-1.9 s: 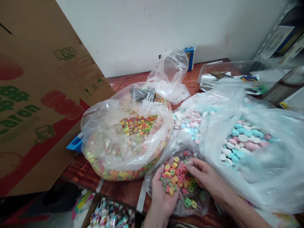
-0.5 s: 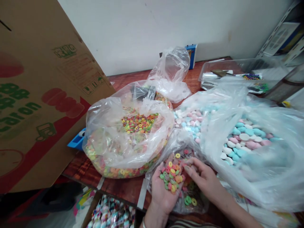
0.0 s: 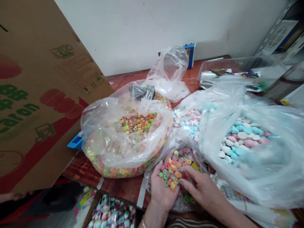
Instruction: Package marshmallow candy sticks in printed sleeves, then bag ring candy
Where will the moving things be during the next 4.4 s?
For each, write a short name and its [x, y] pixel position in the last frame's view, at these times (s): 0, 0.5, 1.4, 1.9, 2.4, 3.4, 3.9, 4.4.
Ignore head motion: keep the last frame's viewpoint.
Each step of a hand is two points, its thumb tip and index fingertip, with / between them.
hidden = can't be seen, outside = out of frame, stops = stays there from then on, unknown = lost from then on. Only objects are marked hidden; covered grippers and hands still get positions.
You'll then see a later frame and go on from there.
handful of colorful ring candy: [171, 172] [171, 170] [167, 169] [169, 171] [165, 168] [173, 180] [166, 173] [166, 170]
left hand: [164, 162]/[170, 151] [163, 162]/[169, 151] [160, 163]/[166, 152] [160, 163]/[167, 152] [158, 161]/[164, 150] [178, 168]/[177, 160] [164, 160]/[167, 154] [158, 159]/[168, 153]
right hand: [184, 176]/[182, 176] [190, 176]/[187, 174] [190, 187]/[190, 188] [193, 171]/[193, 177] [182, 176]/[181, 177] [188, 170]/[191, 176] [179, 201]/[180, 203] [185, 185]/[190, 190]

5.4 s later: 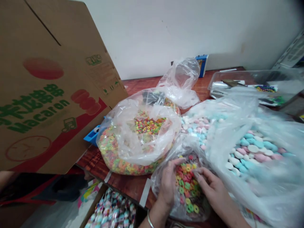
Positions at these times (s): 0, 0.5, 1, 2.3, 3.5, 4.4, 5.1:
handful of colorful ring candy: hidden hidden hidden [163, 145] [183, 179] [181, 184] [178, 183]
left hand: [171, 163]/[181, 161] [176, 173]/[178, 168] [162, 126]/[160, 122] [168, 144]/[161, 140] [186, 165]/[187, 166] [180, 167]/[183, 169] [173, 165]/[184, 163]
right hand: [196, 175]/[194, 177] [195, 191]/[193, 196] [194, 184]/[197, 192] [196, 177]/[197, 187] [187, 182]/[185, 184] [195, 175]/[193, 181] [198, 177]/[193, 174]

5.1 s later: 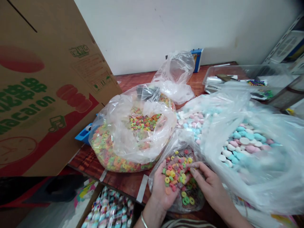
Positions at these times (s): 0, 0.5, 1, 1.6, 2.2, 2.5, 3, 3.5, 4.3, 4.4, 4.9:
left hand: [168, 160]/[179, 157] [169, 160]/[179, 157] [167, 159]/[179, 156] [164, 159]/[177, 153] [164, 159]/[175, 152] [165, 158]/[175, 151] [174, 150]/[181, 145] [173, 166]/[181, 164] [153, 128]/[151, 121] [152, 130]/[150, 120] [148, 122]/[146, 122]
right hand: [193, 169]/[188, 167] [184, 169]/[183, 171] [188, 174]/[187, 177] [201, 164]/[195, 177] [192, 176]/[186, 176] [186, 185]/[179, 181] [194, 171]/[189, 170] [181, 176]/[177, 173] [186, 161]/[185, 169] [186, 161]/[187, 168] [189, 160]/[193, 169]

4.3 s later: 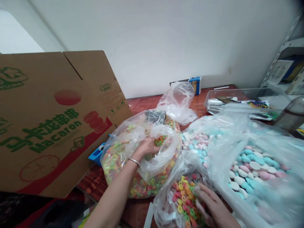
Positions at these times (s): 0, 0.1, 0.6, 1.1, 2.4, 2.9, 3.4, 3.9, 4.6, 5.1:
handful of colorful ring candy: hidden hidden [151, 142] [148, 150] [183, 202] [183, 204] [184, 204] [181, 204] hidden hidden
left hand: [161, 149]/[158, 142] [159, 151]/[158, 141] [155, 142]/[154, 143] [153, 142]/[152, 142] [178, 184]/[185, 178] [179, 187]/[184, 178] [177, 189]/[186, 178] [172, 187]/[181, 177] [158, 149]/[160, 149] [143, 157]/[144, 162]
right hand: [195, 188]/[196, 197] [195, 187]/[197, 197] [197, 186]/[203, 198] [201, 184]/[206, 197] [195, 200]/[189, 192] [194, 212]/[186, 206] [196, 214]/[187, 204] [202, 205]/[196, 196] [202, 204]/[197, 200] [199, 203]/[197, 204]

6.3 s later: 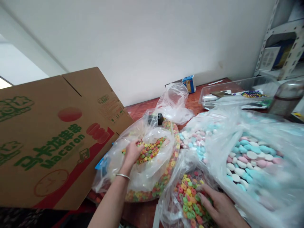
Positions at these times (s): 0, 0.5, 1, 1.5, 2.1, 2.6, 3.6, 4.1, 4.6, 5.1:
handful of colorful ring candy: [140, 147] [178, 188] [190, 196] [188, 198] [188, 196] [185, 196] [184, 196] [185, 197] [185, 197] [185, 195]
left hand: [145, 143]/[143, 144] [177, 171]/[180, 172] [186, 181]/[194, 181] [181, 183]/[187, 176] [180, 183]/[188, 177] [177, 181]/[188, 176] [179, 182]/[191, 178] [179, 182]/[194, 180] [172, 180]/[189, 176] [169, 179]/[186, 174]
right hand: [200, 194]/[198, 197] [204, 187]/[205, 196] [205, 187]/[206, 194] [205, 191]/[201, 190] [204, 196]/[201, 192] [199, 212]/[186, 195] [197, 196]/[188, 187] [195, 193]/[195, 195] [202, 179]/[201, 193] [204, 190]/[203, 192]

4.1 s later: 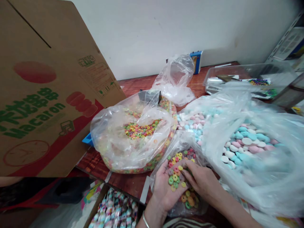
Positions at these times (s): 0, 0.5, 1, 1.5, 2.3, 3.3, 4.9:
small clear bag of ring candy: [182, 174] [182, 174] [182, 174] [182, 174] [182, 174] [181, 168] [177, 167]
left hand: [170, 160]/[186, 159] [164, 158]/[181, 155] [161, 157]/[178, 153] [158, 157]/[178, 153] [163, 158]/[179, 150] [180, 194]/[186, 198] unknown
right hand: [185, 170]/[184, 172] [196, 159]/[193, 171] [195, 168]/[193, 169] [202, 162]/[201, 172] [196, 167]/[191, 160] [221, 189]/[212, 189] unknown

